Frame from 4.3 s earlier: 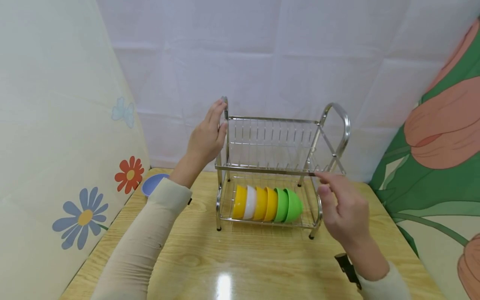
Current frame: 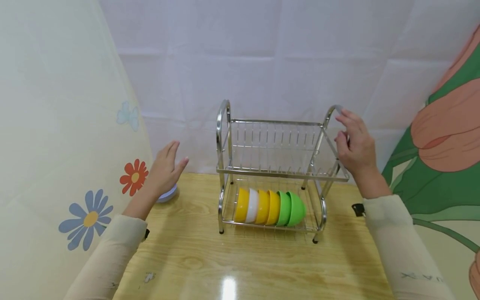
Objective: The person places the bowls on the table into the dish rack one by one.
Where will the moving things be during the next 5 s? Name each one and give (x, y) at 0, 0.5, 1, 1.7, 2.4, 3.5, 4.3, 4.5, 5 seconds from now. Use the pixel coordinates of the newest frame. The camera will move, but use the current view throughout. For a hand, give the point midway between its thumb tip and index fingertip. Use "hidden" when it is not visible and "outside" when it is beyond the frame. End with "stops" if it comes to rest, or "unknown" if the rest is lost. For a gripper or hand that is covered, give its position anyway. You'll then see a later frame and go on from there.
left hand: (183, 149) (170, 162) (164, 174) (162, 182) (162, 190) stops

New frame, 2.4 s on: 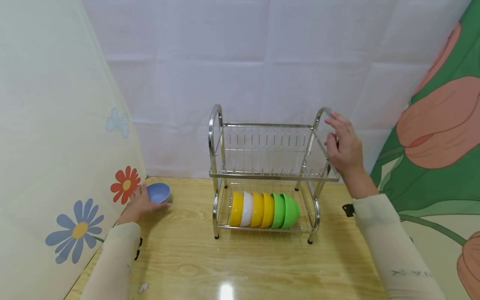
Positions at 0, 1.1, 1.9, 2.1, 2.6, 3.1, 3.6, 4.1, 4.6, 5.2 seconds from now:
blue plastic bowl: (158, 195) (158, 195) (157, 195) (158, 195) (160, 193) (160, 192) (163, 191) (168, 190) (170, 192) (176, 194)
left hand: (155, 196) (155, 198) (155, 199) (156, 199) (157, 196) (157, 195) (161, 193) (165, 191) (168, 195) (174, 197)

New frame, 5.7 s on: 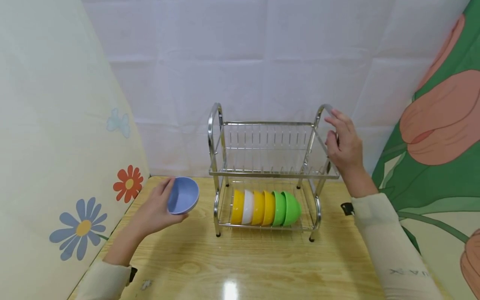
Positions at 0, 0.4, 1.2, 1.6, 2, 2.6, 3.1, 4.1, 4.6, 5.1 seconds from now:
blue plastic bowl: (182, 196) (189, 199) (202, 206) (209, 207) (215, 208) (224, 209) (233, 213) (246, 216) (251, 217) (256, 216)
left hand: (181, 197) (189, 202) (203, 208) (208, 210) (215, 211) (225, 212) (233, 216) (246, 220) (251, 219) (256, 219)
right hand: (335, 123) (335, 123) (335, 123) (335, 123) (336, 123) (335, 123) (336, 123) (336, 124) (345, 142) (313, 199)

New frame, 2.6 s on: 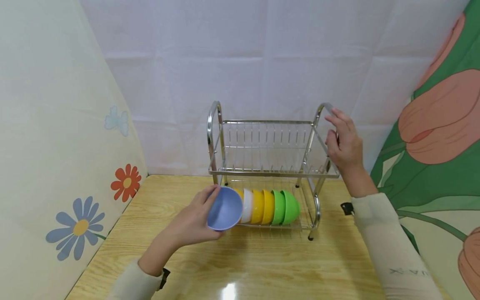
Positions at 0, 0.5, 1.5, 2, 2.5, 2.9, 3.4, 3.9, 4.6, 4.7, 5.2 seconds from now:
blue plastic bowl: (223, 208) (232, 212) (245, 215) (251, 215) (255, 215) (260, 215) (264, 216) (268, 217) (269, 220) (270, 220) (273, 222)
left hand: (224, 211) (232, 215) (246, 219) (251, 218) (255, 218) (260, 219) (265, 219) (268, 221) (272, 222) (273, 223) (276, 224)
right hand: (335, 122) (336, 122) (335, 123) (345, 141) (312, 198) (285, 203) (280, 205) stops

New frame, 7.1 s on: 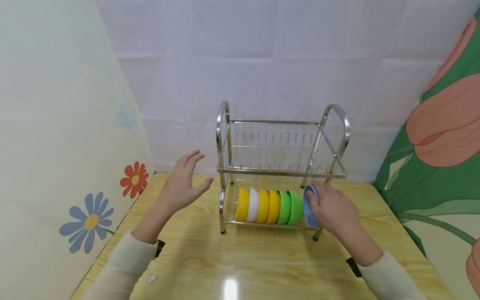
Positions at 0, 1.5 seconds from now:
left hand: (209, 167) (235, 113)
right hand: (313, 187) (299, 197)

